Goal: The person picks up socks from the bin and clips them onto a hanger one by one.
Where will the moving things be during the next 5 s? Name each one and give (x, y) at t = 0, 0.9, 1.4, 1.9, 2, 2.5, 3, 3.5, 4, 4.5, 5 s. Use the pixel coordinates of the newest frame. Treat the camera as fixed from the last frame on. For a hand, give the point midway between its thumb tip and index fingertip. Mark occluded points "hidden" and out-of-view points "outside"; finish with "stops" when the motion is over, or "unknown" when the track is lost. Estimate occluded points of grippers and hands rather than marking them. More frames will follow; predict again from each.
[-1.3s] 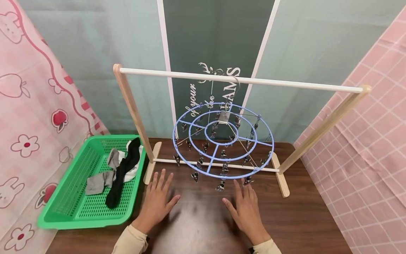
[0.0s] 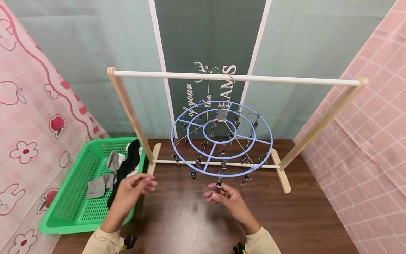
black sock: (116, 186) (116, 186) (116, 186) (116, 186) (116, 186) (116, 186) (119, 189) (119, 183) (124, 177) (131, 170) (128, 167)
left hand: (154, 179) (117, 154) (113, 153) unknown
right hand: (214, 193) (222, 189) (225, 187) (229, 189) (229, 189) (229, 188) (228, 188) (230, 187) (229, 186) (226, 187) (225, 187)

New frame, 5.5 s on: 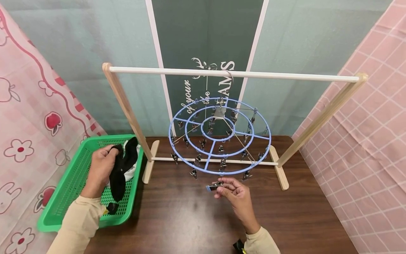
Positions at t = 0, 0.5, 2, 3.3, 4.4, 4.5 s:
black sock: (117, 176) (126, 181) (179, 201) (193, 201) stops
left hand: (122, 153) (137, 158) (190, 185) (209, 186) (211, 189) (211, 189)

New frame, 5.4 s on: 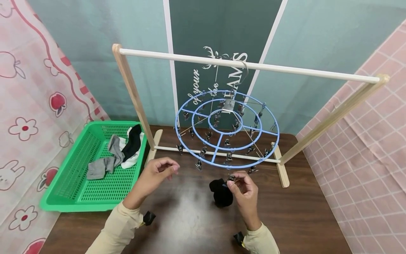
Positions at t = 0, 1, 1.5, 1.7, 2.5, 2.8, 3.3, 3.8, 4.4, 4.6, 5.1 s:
black sock: (221, 194) (229, 192) (233, 188) (234, 187) (239, 185) stops
black sock: (133, 143) (133, 143) (133, 143) (133, 143) (133, 143) (133, 143) (133, 143) (133, 143) (133, 143) (133, 143) (142, 137)
left hand: (181, 169) (158, 155) (152, 150) (152, 150) (145, 145) (142, 143) (136, 140) (136, 138) (137, 137) (137, 138) (133, 139)
right hand: (235, 181) (244, 179) (249, 177) (251, 177) (257, 175) (260, 175) stops

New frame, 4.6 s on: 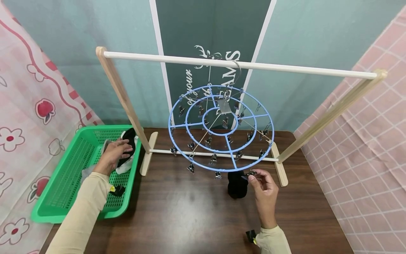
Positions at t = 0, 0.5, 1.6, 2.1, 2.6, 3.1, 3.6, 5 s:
black sock: (237, 185) (237, 186) (240, 186) (245, 188) (249, 185) (255, 183) (255, 180) (250, 178)
black sock: (128, 143) (126, 145) (126, 151) (127, 157) (129, 157) (131, 159) (132, 163) (152, 184)
left hand: (130, 142) (126, 143) (122, 144) (126, 150) (127, 149) (129, 149) (131, 153) (150, 176)
right hand: (258, 176) (258, 177) (260, 174) (264, 174) (269, 171) (273, 167) stops

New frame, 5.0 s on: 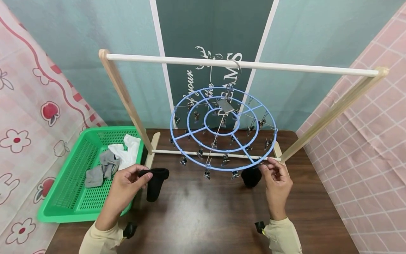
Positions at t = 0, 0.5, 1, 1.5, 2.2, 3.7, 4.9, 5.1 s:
black sock: (251, 176) (241, 182) (241, 182) hidden hidden hidden hidden hidden
black sock: (156, 181) (159, 186) (160, 188) (160, 189) (161, 189) (178, 193) (198, 196) (200, 196)
left hand: (153, 175) (156, 180) (157, 182) (157, 182) (159, 183) (181, 186) (204, 188) (208, 187)
right hand: (272, 164) (268, 175) (245, 179) (224, 176) (214, 176) (224, 181) (235, 178) (236, 177)

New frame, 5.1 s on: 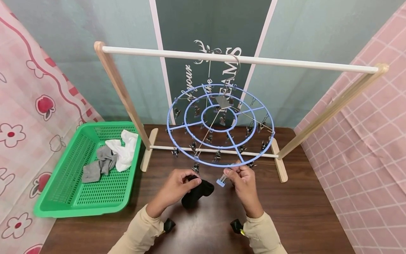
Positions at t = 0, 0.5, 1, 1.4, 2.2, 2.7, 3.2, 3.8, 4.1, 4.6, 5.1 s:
black sock: (197, 192) (206, 193) (210, 195) (212, 194) (212, 195) (210, 195) (209, 194) (211, 194) (212, 194) (216, 191) (219, 191)
left hand: (205, 183) (214, 185) (218, 186) (219, 184) (219, 184) (220, 184) (218, 185) (213, 185) (210, 185) (199, 182) (186, 178)

